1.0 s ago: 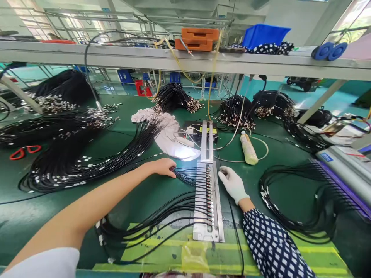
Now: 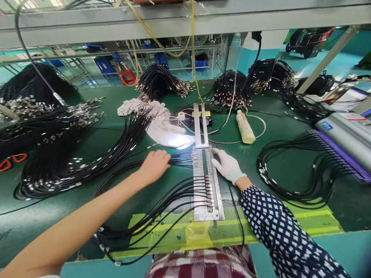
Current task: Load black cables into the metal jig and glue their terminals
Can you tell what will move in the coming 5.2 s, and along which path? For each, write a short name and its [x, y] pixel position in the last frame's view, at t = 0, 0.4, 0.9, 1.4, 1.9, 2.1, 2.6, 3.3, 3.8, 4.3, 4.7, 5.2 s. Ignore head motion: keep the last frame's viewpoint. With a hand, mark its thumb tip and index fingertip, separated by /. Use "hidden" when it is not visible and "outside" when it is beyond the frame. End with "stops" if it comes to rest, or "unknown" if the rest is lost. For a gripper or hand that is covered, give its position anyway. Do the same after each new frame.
bundle of black cables: [104, 224] [99, 219] [96, 211] [101, 207] [108, 207] [109, 207] [114, 205] [104, 210] [110, 205] [116, 203] [116, 201] [109, 206]
left hand: [171, 165]/[170, 163] [192, 179]/[188, 182] [189, 179]/[185, 181] [189, 174]/[182, 178] [200, 198]/[204, 195] [201, 200]/[205, 193] [201, 207]/[209, 196] [193, 181]/[192, 182] [187, 178]/[187, 182] [198, 208]/[206, 196] [201, 210]/[209, 193] [202, 202]/[205, 190]
right hand: [214, 159]/[213, 149] [214, 159]/[213, 149] [216, 157]/[215, 154] [214, 159]/[213, 164] [203, 177]/[211, 189] [205, 177]/[213, 190] [201, 180]/[212, 195] [223, 152]/[222, 171] [211, 162]/[212, 172] [207, 178]/[211, 188] [205, 181]/[211, 190] [208, 169]/[216, 177]

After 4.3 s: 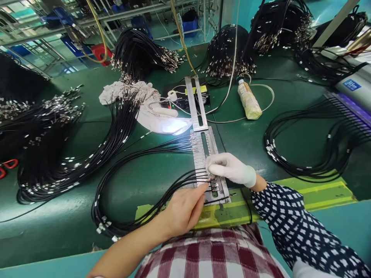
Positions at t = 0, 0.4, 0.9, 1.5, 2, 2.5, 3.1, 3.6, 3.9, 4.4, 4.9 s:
bundle of black cables: [100, 212] [100, 210] [99, 212] [101, 208] [104, 205] [104, 206] [105, 206] [104, 207] [108, 202] [110, 198] [112, 197]
left hand: [202, 199]/[208, 187] [204, 200]/[212, 184] [206, 191]/[208, 178] [189, 174]/[189, 178] [203, 199]/[213, 186] [203, 202]/[213, 187] [205, 205]/[217, 190] [191, 170]/[191, 175] [193, 178]/[193, 183] [200, 193]/[206, 190] [198, 199]/[210, 185]
right hand: [208, 168]/[214, 176] [207, 171]/[214, 178] [209, 156]/[219, 163] [208, 157]/[214, 165] [205, 173]/[217, 181] [207, 175]/[217, 182] [210, 183]/[225, 185] [215, 153]/[227, 160] [209, 158]/[218, 165] [202, 172]/[217, 175] [202, 176]/[218, 180]

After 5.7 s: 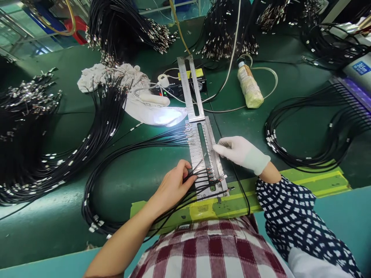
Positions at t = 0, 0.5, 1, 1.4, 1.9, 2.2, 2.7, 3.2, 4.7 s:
bundle of black cables: [89, 208] [90, 209] [91, 210] [90, 207] [89, 207] [88, 207] [85, 215] [75, 223] [194, 160]
left hand: [195, 176]/[192, 172] [194, 175]/[186, 180] [189, 172]/[180, 178] [197, 194]/[205, 181] [199, 199]/[212, 187] [201, 199]/[212, 184] [184, 200]/[185, 192] [185, 186]/[181, 191] [174, 194]/[183, 185]
right hand: [212, 146]/[221, 155] [210, 150]/[220, 156] [206, 160]/[216, 165] [204, 170]/[214, 179] [204, 175]/[217, 182] [205, 175]/[219, 181] [210, 144]/[215, 151] [208, 143]/[213, 151] unknown

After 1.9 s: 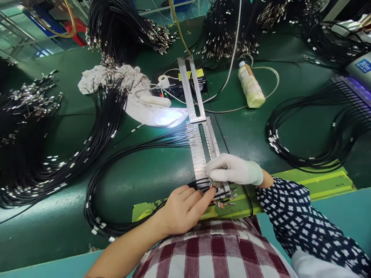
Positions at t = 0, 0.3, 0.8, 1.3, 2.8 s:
bundle of black cables: [92, 211] [90, 211] [87, 218] [78, 227] [197, 163]
left hand: [202, 201]/[215, 189] [204, 200]/[215, 186] [186, 201]/[187, 193] [186, 187]/[183, 193] [177, 197]/[185, 188]
right hand: [207, 177]/[220, 184] [207, 177]/[221, 183] [211, 145]/[217, 152] [210, 144]/[214, 152] unknown

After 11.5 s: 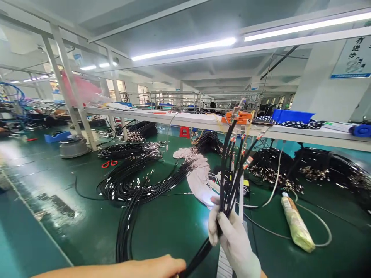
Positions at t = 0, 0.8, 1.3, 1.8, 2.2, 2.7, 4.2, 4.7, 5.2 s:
bundle of black cables: [185, 270] [173, 269] [180, 244] [137, 245] [147, 231] [129, 241] [160, 218] [164, 215] [162, 214]
right hand: [219, 213]/[208, 206] [249, 192]/[244, 191] unknown

